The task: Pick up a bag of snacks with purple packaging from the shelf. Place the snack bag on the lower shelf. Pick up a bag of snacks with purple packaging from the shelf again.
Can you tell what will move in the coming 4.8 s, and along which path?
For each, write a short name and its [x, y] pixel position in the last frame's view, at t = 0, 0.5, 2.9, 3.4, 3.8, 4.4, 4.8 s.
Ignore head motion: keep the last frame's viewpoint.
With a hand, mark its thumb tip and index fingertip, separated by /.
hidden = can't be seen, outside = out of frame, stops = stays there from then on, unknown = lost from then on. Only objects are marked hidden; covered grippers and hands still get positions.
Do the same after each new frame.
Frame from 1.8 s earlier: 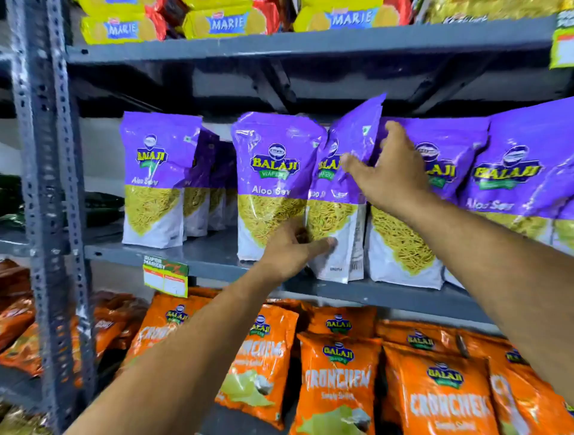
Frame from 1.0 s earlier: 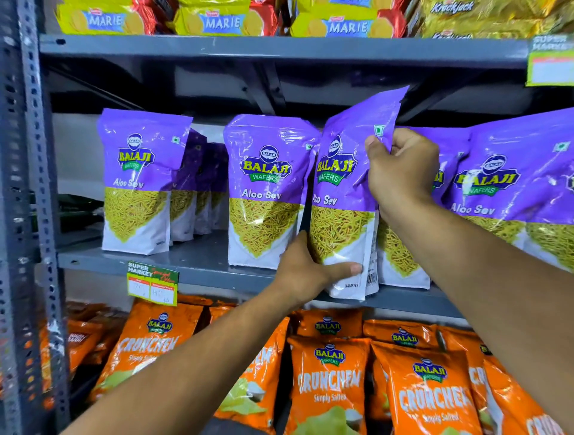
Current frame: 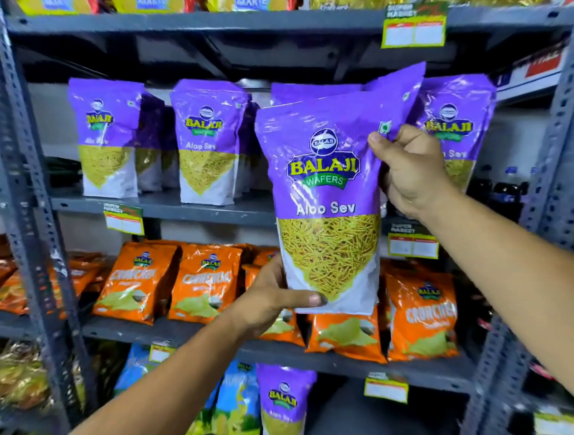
purple Aloo Sev snack bag: [330, 202] [349, 302] [343, 414] stops
purple Aloo Sev snack bag: [395, 100] [395, 100] [395, 100] [395, 100] [395, 100] [395, 100] [370, 142]
left hand: [320, 303]/[322, 259] [338, 406]/[328, 352] outside [314, 411]/[309, 386] [299, 278]/[297, 254] [335, 175]/[321, 153] [366, 195]/[351, 173]
right hand: [361, 139]/[366, 137] [388, 273]/[387, 264] [368, 402]/[374, 410] [373, 433]/[368, 417] [368, 237]/[361, 222] [398, 104]/[418, 78] [377, 106]/[396, 119]

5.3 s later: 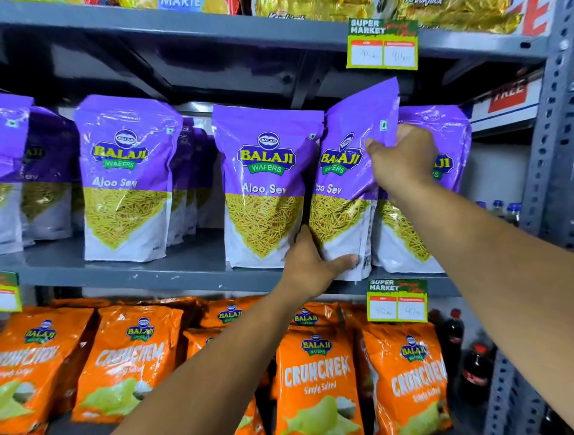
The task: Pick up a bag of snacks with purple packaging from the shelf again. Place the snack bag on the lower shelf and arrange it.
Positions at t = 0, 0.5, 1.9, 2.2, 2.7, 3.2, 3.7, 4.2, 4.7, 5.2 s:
purple Aloo Sev snack bag: [348, 188] [420, 214] outside outside outside outside outside outside outside outside
left hand: [360, 257]/[327, 234] [425, 351]/[385, 291] outside outside outside outside outside outside outside outside
right hand: [365, 136]/[372, 141] [472, 136]/[464, 137] outside outside outside outside outside outside outside outside

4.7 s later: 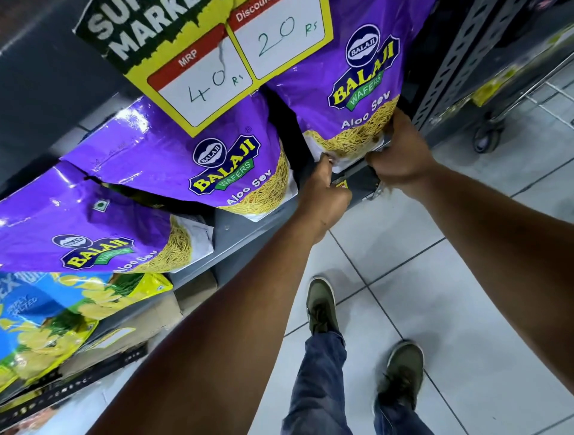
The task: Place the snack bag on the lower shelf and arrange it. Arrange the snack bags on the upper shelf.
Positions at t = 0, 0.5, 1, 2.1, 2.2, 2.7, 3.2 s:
purple Aloo Sev snack bag: [357, 83] [362, 78] [364, 72] hidden hidden hidden hidden
left hand: [344, 199]/[332, 155] [348, 194]/[339, 149] [343, 216]/[329, 172] unknown
right hand: [365, 153]/[375, 116] [367, 149]/[377, 110] [392, 169]/[385, 137] unknown

